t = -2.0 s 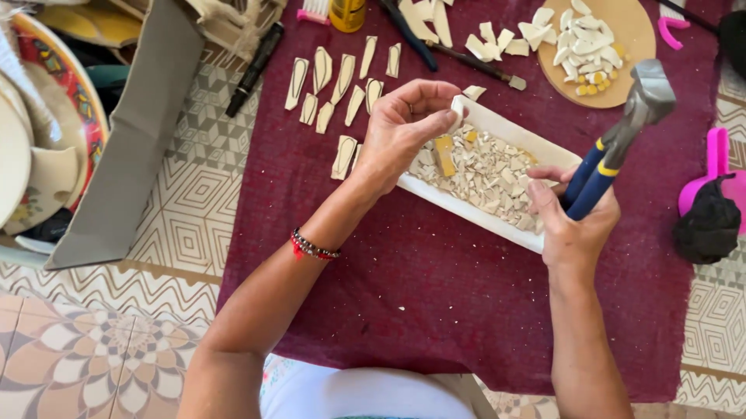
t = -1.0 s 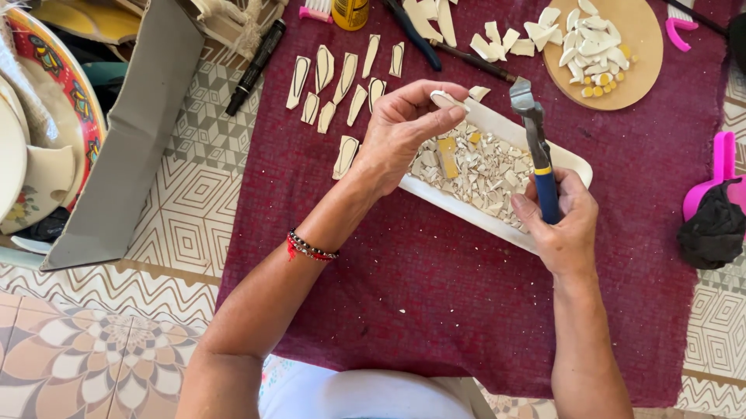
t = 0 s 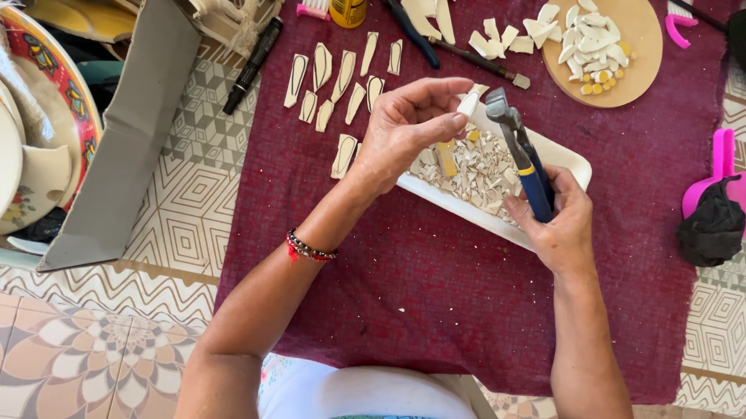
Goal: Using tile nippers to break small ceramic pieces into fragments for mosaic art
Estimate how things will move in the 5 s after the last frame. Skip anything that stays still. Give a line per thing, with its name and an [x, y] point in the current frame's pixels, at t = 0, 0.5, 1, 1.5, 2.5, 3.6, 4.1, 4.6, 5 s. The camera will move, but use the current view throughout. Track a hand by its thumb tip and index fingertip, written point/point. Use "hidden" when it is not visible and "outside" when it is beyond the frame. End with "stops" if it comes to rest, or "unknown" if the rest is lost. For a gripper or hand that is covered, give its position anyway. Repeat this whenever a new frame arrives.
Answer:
blue-handled tile nippers: [522, 157] [522, 159] [520, 159] [519, 161] [524, 158] [514, 169] [513, 172] [514, 175] [517, 177]
small white ceramic shard: [467, 105] [456, 106] [466, 101] [464, 94] [460, 109] [470, 112] [472, 119] [474, 124] [474, 126]
left hand: [468, 119]/[470, 85] [457, 106]/[452, 95] [463, 121]/[463, 83] [463, 121]/[461, 80] [445, 126]/[470, 90] [463, 122]/[469, 102] [467, 127]/[472, 111] stops
right hand: [506, 199]/[529, 178] [509, 202]/[534, 173] [509, 203]/[535, 174] [508, 204]/[534, 174] [512, 201]/[538, 173] [509, 211]/[533, 173] [508, 211]/[531, 174] [512, 211]/[529, 175] [523, 212]/[530, 176]

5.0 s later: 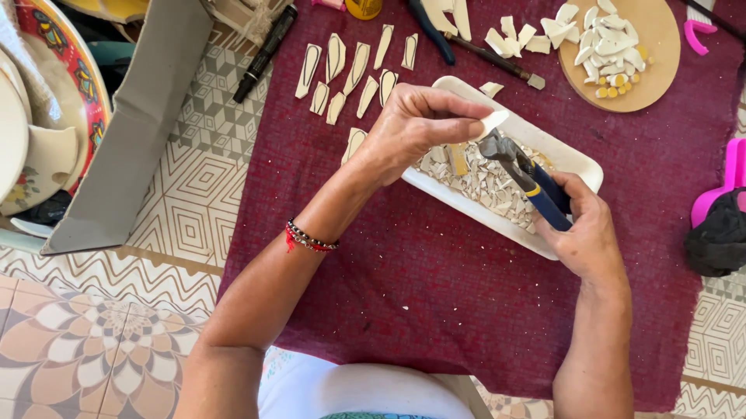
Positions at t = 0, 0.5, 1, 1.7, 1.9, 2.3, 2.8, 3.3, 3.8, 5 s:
blue-handled tile nippers: [528, 178] [526, 171] [527, 172] [523, 176] [525, 180] [527, 175] [526, 174] [538, 168] [544, 163] [553, 157]
small white ceramic shard: [492, 123] [492, 111] [490, 111] [489, 117] [488, 120] [490, 112] [492, 114] [486, 111] [486, 117] [488, 99]
left hand: [481, 129]/[489, 109] [485, 124]/[489, 104] [482, 122]/[487, 102] [480, 127]/[484, 109] [480, 129]/[484, 109] [481, 124]/[483, 105] [485, 127]/[488, 107] [480, 126]/[489, 88] [480, 123]/[479, 116] [484, 122]/[460, 67]
right hand: [533, 214]/[542, 177] [533, 217]/[543, 176] [535, 219]/[541, 183] [534, 222]/[540, 182] [534, 222]/[541, 184] [535, 224]/[545, 180] [535, 221]/[543, 183] [532, 210]/[549, 183] [534, 210]/[554, 180] [538, 205]/[558, 178]

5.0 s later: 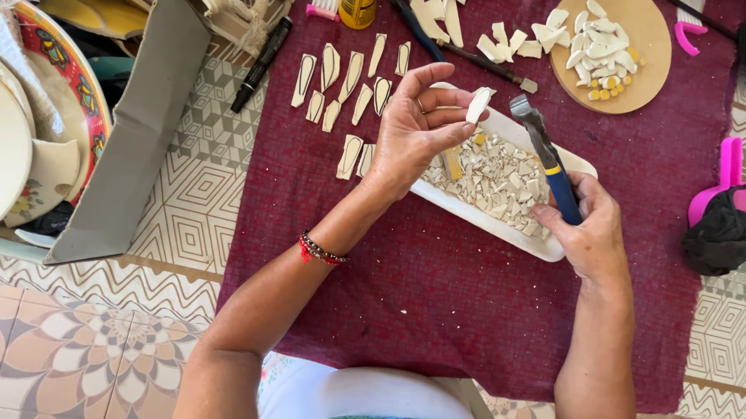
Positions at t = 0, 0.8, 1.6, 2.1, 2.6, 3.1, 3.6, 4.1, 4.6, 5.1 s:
blue-handled tile nippers: [548, 159] [547, 161] [526, 178] [525, 181] [530, 184] [525, 183] [525, 183] [527, 185] [529, 187] [580, 153]
small white ceramic shard: [479, 105] [471, 120] [480, 126] [483, 135] [485, 139] [481, 131] [485, 133] [489, 136] [489, 137] [482, 113]
left hand: [475, 127]/[452, 74] [465, 132]/[481, 100] [473, 127]/[486, 112] [477, 135]/[489, 122] [483, 141]/[492, 124] [477, 132]/[489, 117] [481, 135]/[491, 121] [484, 141]/[493, 125] [485, 140]/[492, 124] [480, 134]/[485, 93]
right hand: [534, 208]/[553, 181] [533, 209]/[554, 181] [521, 217]/[543, 180] [519, 220]/[540, 179] [519, 220]/[539, 188] [522, 217]/[540, 184] [520, 217]/[540, 180] [520, 219]/[537, 183] [519, 218]/[535, 196] [556, 192]/[556, 187]

